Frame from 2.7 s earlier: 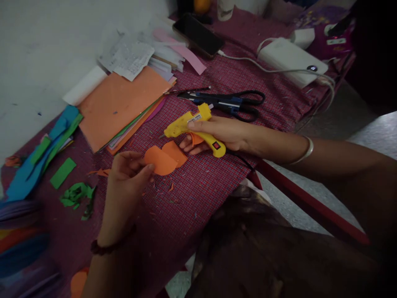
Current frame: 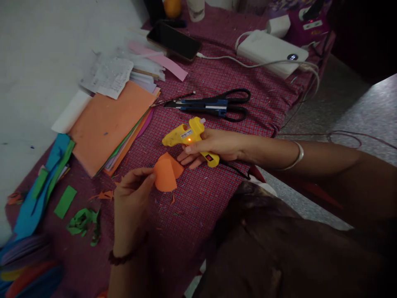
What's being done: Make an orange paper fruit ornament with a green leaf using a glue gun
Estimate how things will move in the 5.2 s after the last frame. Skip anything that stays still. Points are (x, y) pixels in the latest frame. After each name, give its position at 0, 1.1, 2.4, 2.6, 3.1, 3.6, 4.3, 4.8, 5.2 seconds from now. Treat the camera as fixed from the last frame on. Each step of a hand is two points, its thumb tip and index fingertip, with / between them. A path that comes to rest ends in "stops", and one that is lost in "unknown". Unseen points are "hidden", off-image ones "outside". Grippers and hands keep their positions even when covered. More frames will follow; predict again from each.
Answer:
yellow glue gun: (188, 135) (188, 135) (186, 138) (186, 138) (183, 143) (184, 143) (189, 143) (195, 152) (194, 136)
left hand: (157, 174)/(153, 171) (157, 171)/(153, 172) (161, 168)/(158, 167) (162, 168)/(158, 167) (162, 169)/(160, 168) (167, 174)/(168, 170) (188, 183)/(183, 169) (192, 185)/(190, 183) (138, 222)/(142, 221)
right hand: (182, 152)/(181, 151) (182, 155)/(179, 154) (183, 157)/(179, 157) (182, 157)/(178, 157) (182, 162)/(179, 160) (183, 163)/(179, 160) (187, 163)/(195, 161) (193, 172)/(200, 170) (199, 150)/(197, 134)

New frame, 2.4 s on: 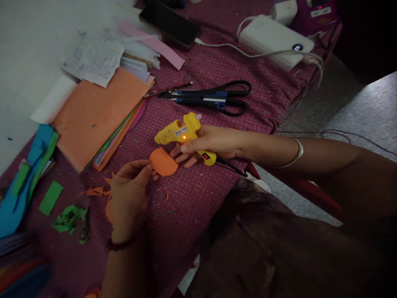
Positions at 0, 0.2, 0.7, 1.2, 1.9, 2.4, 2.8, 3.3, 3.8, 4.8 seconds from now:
yellow glue gun: (182, 132) (182, 132) (178, 137) (179, 137) (185, 138) (191, 147) (190, 130) (185, 130) (153, 142) (160, 131)
thin green paper stem: hidden hidden hidden hidden hidden hidden hidden (80, 229) (152, 183) (152, 183)
left hand: (155, 164)/(151, 162) (155, 164)/(152, 163) (155, 164)/(153, 163) (161, 170)/(161, 166) (183, 180)/(178, 165) (187, 182)/(185, 179) (129, 220)/(133, 218) (90, 243)/(85, 244) (92, 210)/(96, 209) (147, 182)/(147, 181)
right hand: (178, 152)/(173, 152) (177, 153)/(172, 152) (177, 157)/(173, 155) (178, 158)/(174, 156) (182, 159)/(191, 157) (188, 168)/(196, 166) (195, 146)/(193, 129) (191, 143)/(190, 125) (152, 165)/(157, 160) (164, 149)/(148, 143)

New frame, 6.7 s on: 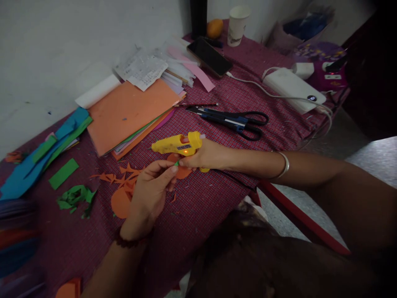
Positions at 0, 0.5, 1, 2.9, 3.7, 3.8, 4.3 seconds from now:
yellow glue gun: (182, 145) (182, 141) (190, 128) (206, 124) (204, 138) (205, 138) (205, 126)
thin green paper stem: (176, 164) (175, 173) (168, 165) (167, 158) (169, 153) (171, 152) (175, 153)
left hand: (181, 167)/(175, 167) (170, 180)/(174, 176) (169, 167)/(172, 164) (168, 158)/(168, 157) (169, 150)/(169, 151) (171, 151)/(171, 151) (176, 151)/(174, 153)
right hand: (181, 165)/(178, 159) (175, 160)/(178, 158) (183, 146)/(185, 140) (200, 139)/(202, 140) (203, 152)/(203, 151) (202, 152)/(202, 151) (200, 141)/(204, 143)

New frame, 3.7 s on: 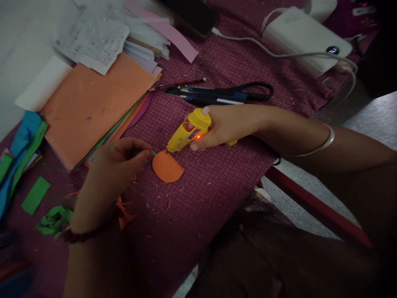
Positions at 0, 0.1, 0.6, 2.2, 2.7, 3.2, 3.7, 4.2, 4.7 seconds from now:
yellow glue gun: (192, 130) (193, 130) (190, 114) (195, 103) (189, 105) (186, 106) (183, 127) hidden (128, 224)
folded orange paper fruit: (167, 167) (167, 167) (167, 167) (168, 166) (166, 162) (151, 169) (154, 185) (82, 288) (77, 272)
thin green paper stem: (153, 154) (155, 153) (161, 153) hidden (159, 149) (139, 171) (104, 212) outside (21, 282)
left hand: (151, 153)/(151, 153) (153, 153)/(154, 152) (160, 151)/(159, 153) (159, 150)/(147, 124) (177, 164)/(164, 166) (147, 176)/(155, 188) (130, 191)/(147, 175) (118, 275)/(101, 254) (75, 278)/(100, 224)
right hand: (192, 150)/(192, 147) (192, 149)/(192, 147) (186, 136)/(192, 137) (188, 126)/(194, 126) (183, 125)/(195, 130) (175, 125)/(186, 127) (171, 144)/(160, 151) unknown

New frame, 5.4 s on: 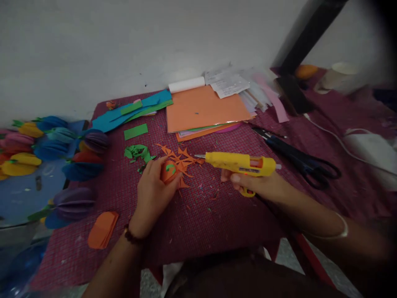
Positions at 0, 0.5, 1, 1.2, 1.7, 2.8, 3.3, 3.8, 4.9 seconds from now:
yellow glue gun: (245, 166) (235, 172) (234, 182) (231, 179) (227, 190) (222, 192) (222, 192) stops
folded orange paper fruit: (169, 172) (168, 171) (196, 185) (192, 184) (176, 185) (181, 193) stops
thin green paper stem: (169, 168) (155, 172) (183, 178) (179, 178) (167, 175) (173, 179) stops
left hand: (180, 173)/(172, 159) (181, 171)/(167, 161) (215, 196)/(200, 173) (209, 193)/(197, 177) (193, 188)/(190, 199) (199, 196)/(197, 211) (199, 197)/(196, 211) (199, 197)/(196, 212) (201, 201)/(194, 205)
right hand: (227, 178)/(223, 177) (217, 185)/(217, 179) (205, 188)/(204, 172) (206, 185)/(203, 168) (212, 202)/(215, 193) (209, 206)/(216, 197) (208, 205)/(215, 196) (208, 203)/(213, 195) (207, 201)/(214, 194)

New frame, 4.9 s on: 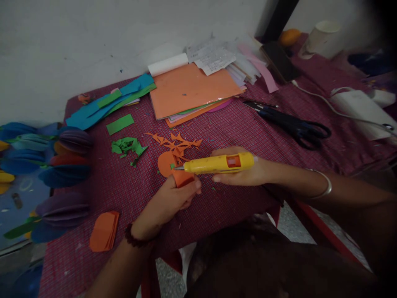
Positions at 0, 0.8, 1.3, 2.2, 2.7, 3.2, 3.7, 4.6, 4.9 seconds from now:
yellow glue gun: (224, 164) (227, 157) (223, 157) (272, 107) (276, 115) stops
folded orange paper fruit: (182, 178) (183, 176) (186, 177) (165, 166) (187, 202) (173, 189) (179, 175) (151, 168) (156, 167)
thin green paper stem: (172, 166) (171, 163) (176, 166) (176, 178) (177, 187) (161, 176) (169, 166) hidden hidden
small green paper leaf: hidden hidden hidden hidden hidden hidden (142, 151) (177, 158) (181, 163)
left hand: (205, 181)/(197, 188) (201, 181)/(201, 193) (200, 183)/(208, 183) (184, 170)/(181, 166) (208, 236)/(212, 212) (196, 224)/(200, 192) (198, 188)/(197, 173) (172, 165)/(172, 161) (181, 168)/(174, 169)
right hand: (211, 180)/(216, 173) (211, 177)/(204, 168) (210, 177)/(205, 169) (266, 120)/(275, 108) (212, 134)/(207, 129) (140, 146)/(138, 148) (145, 147)/(147, 147) (178, 154)/(178, 152) (180, 154)/(182, 158)

